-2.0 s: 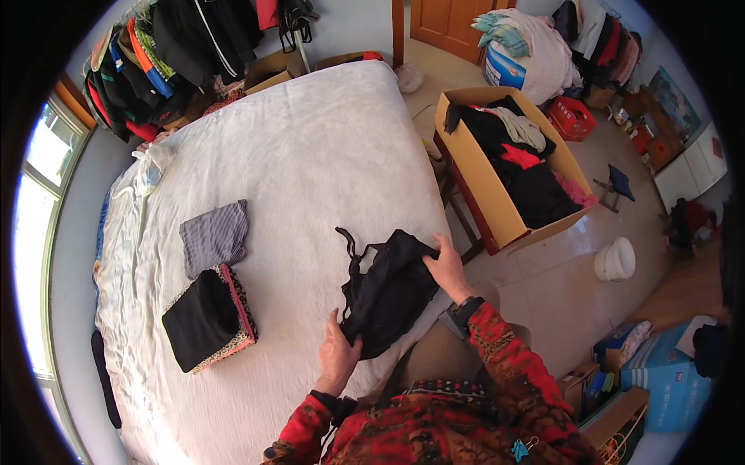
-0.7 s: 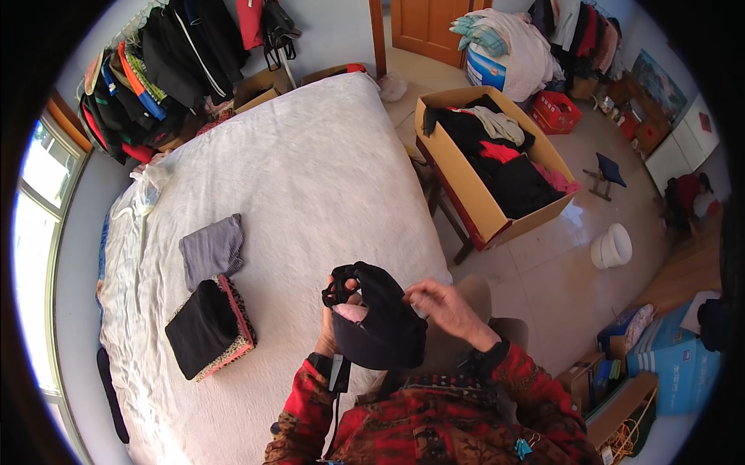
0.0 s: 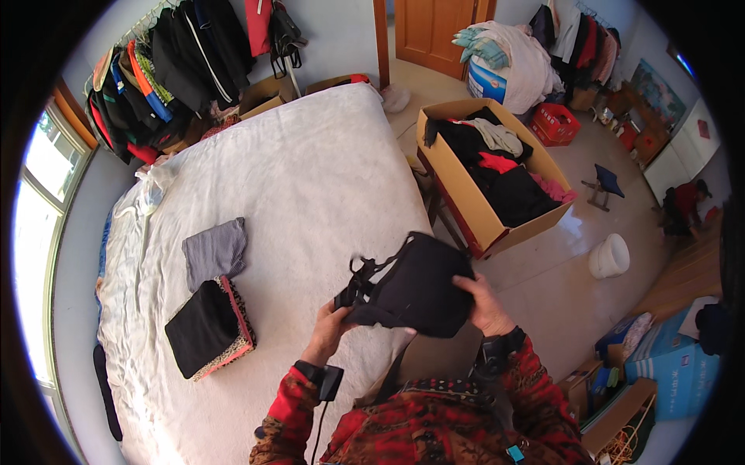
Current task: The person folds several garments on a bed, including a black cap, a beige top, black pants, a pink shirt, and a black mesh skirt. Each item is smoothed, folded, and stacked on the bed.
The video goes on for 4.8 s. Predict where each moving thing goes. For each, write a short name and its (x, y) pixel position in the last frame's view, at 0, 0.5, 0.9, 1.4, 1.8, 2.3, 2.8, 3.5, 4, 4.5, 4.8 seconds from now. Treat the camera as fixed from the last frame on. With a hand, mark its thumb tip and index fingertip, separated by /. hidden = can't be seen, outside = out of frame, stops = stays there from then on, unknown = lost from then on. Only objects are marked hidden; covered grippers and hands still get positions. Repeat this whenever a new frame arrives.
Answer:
black bra: (419, 288) (439, 277) (408, 288) (358, 276) (273, 201) (257, 188) stops
beige sleeveless top: (498, 136) (498, 136) (498, 136) (498, 136) (498, 136) (498, 136) (498, 136) (498, 136) (496, 135) (430, 150) (414, 226)
left hand: (349, 309)/(355, 300) (349, 280)/(361, 265) (403, 311)/(401, 280) (357, 283)/(367, 278) (264, 214)/(276, 209) (253, 211)/(249, 216) (376, 207)/(376, 202) (488, 146)/(498, 131) (487, 136)/(491, 131) (417, 89)/(429, 102) (387, 175)/(402, 181)
right hand: (454, 279)/(445, 267) (484, 265)/(468, 258) (469, 266)/(450, 265) (412, 265)/(396, 262) (454, 279)/(452, 278) (448, 294)/(450, 288) (439, 295)/(443, 290) (440, 295)/(443, 290) (439, 293)/(442, 289) (440, 289)/(441, 289) (480, 246)/(469, 242)

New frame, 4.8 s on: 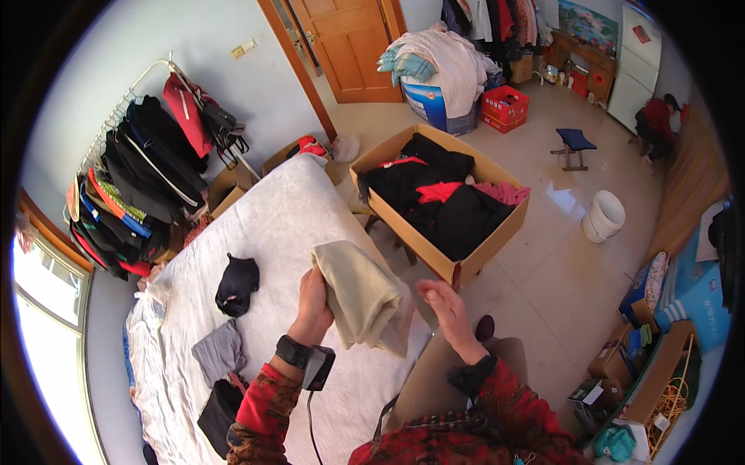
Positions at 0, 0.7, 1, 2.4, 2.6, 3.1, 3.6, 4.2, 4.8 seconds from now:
beige sleeveless top: (363, 295) (361, 325) (326, 292) (336, 332) (333, 332) (334, 317) (341, 319) (257, 291) (282, 312)
left hand: (322, 260)/(340, 258) (304, 337)/(299, 332) (265, 310)/(260, 307) (318, 384)/(316, 372) (313, 388)/(314, 382) (305, 350)/(296, 343) (317, 385)/(303, 384) (145, 315)/(164, 311) (133, 279)/(152, 287)
right hand: (429, 294)/(422, 291) (408, 258)/(412, 258) (392, 233)/(390, 229) (385, 370)/(383, 360) (373, 342)/(382, 343) (369, 304)/(374, 293) (407, 349)/(421, 342) (377, 167)/(362, 156) (353, 163)/(353, 139)

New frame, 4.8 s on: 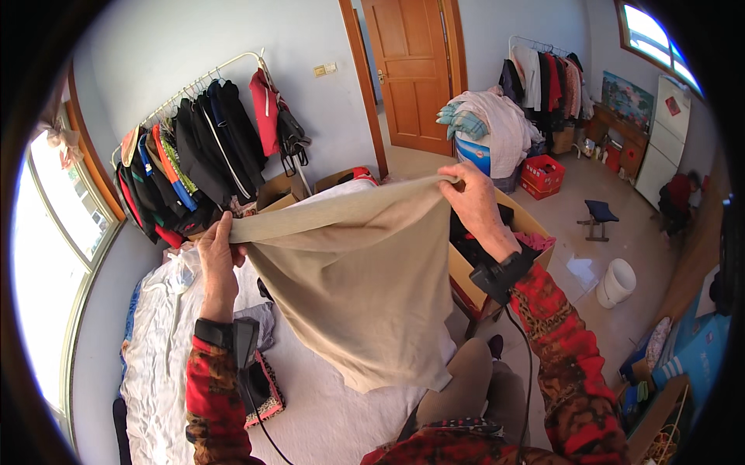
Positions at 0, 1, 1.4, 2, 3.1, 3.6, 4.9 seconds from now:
beige sleeveless top: (359, 282) (371, 348) (378, 359) (369, 347) (354, 359) (351, 358) (353, 368)
left hand: (225, 213)/(239, 227) (300, 396)/(305, 407) (338, 434)/(331, 442) (433, 329)/(417, 322) (332, 332)/(322, 329) (322, 332)/(317, 330) (316, 287)/(313, 288)
right hand: (443, 182)/(446, 166) (476, 360)/(470, 360) (477, 388)/(473, 387) (461, 392)/(462, 397) (370, 438)/(375, 432) (351, 446)/(355, 445) (406, 387)/(404, 393)

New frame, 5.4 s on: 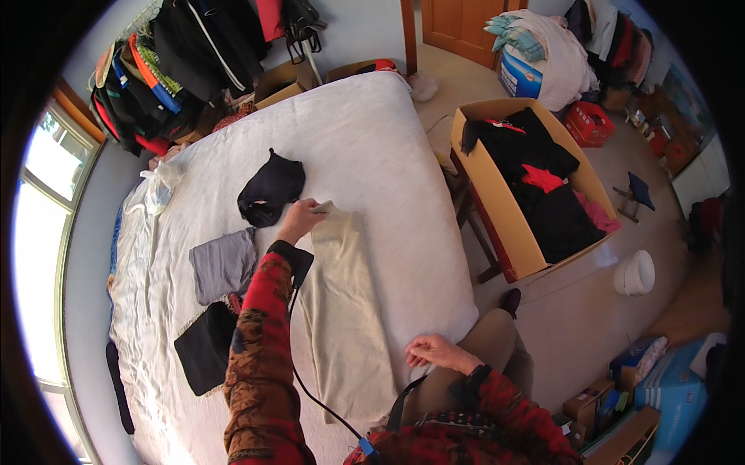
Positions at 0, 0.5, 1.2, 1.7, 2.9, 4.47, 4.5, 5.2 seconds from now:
beige sleeveless top: (346, 312) (352, 345) (354, 344) (355, 346) (346, 335) (239, 255) (231, 250) (216, 260)
left hand: (325, 216)/(319, 211) (337, 329)/(338, 321) (341, 340)/(342, 329) (344, 343)/(336, 322) (348, 375)/(358, 366) (214, 240)/(224, 235) (199, 237)/(209, 232) (249, 274)/(233, 260)
right hand: (411, 349)/(407, 352) (413, 345)/(409, 346) (415, 345)/(412, 345) (414, 344)/(411, 344) (417, 345)/(415, 345) stops

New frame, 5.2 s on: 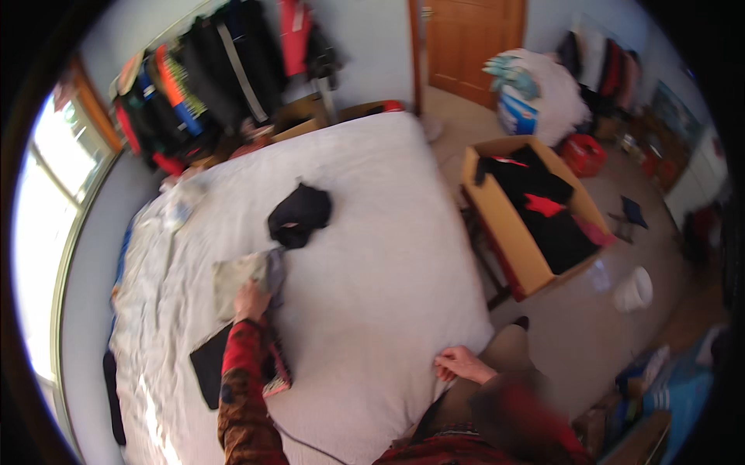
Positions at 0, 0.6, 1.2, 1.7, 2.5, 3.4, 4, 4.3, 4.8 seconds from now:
black pants: (566, 242) (566, 242) (566, 242) (570, 248) (548, 209) (467, 327) (442, 303) (432, 317) (442, 339)
left hand: (270, 295)/(253, 281) (423, 258)/(421, 248) (546, 246)/(532, 220) (549, 257)/(565, 240) (480, 161)/(499, 160) (392, 367)/(384, 357) (334, 333)/(343, 334) (330, 363)/(336, 357) (386, 441)/(392, 435)
right hand: (436, 359)/(437, 367) (440, 350)/(433, 357) (471, 317)/(459, 320) (551, 335)/(540, 334) (570, 301)/(548, 299) (502, 299)/(486, 295) (528, 247)/(525, 239) (530, 260)/(527, 261) (572, 282)/(570, 280)

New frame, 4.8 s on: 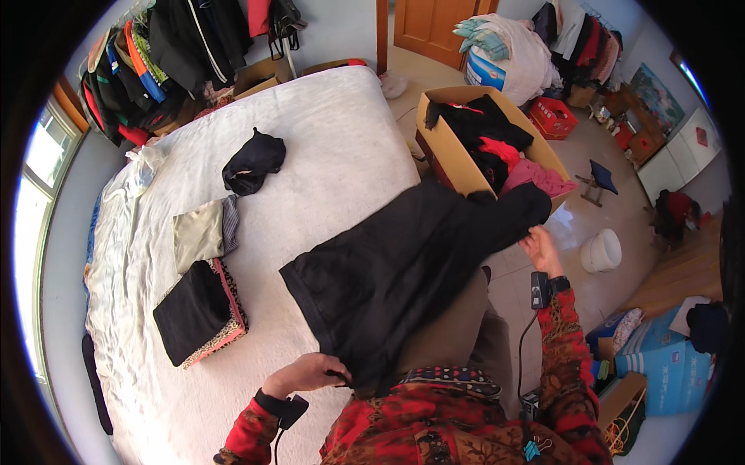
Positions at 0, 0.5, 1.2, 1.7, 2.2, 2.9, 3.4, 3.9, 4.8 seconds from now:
black pants: (390, 273) (373, 295) (379, 291) (487, 274) (627, 243) (661, 269) (657, 272) (629, 302) (564, 304)
left hand: (342, 384)/(348, 379) (336, 390)/(338, 376) (352, 291)/(349, 280) (534, 248)/(537, 245) (578, 202)/(586, 186) (646, 138)/(640, 124) (653, 189)/(631, 176) (642, 266)/(632, 265) (607, 269)/(599, 259)
right hand: (530, 226)/(528, 224) (457, 278)/(454, 266) (425, 297)/(424, 277) (579, 225)/(554, 159) (706, 220)/(694, 201) (724, 266)/(720, 257) (719, 259)/(711, 252) (688, 247)/(680, 242) (612, 268)/(596, 274)

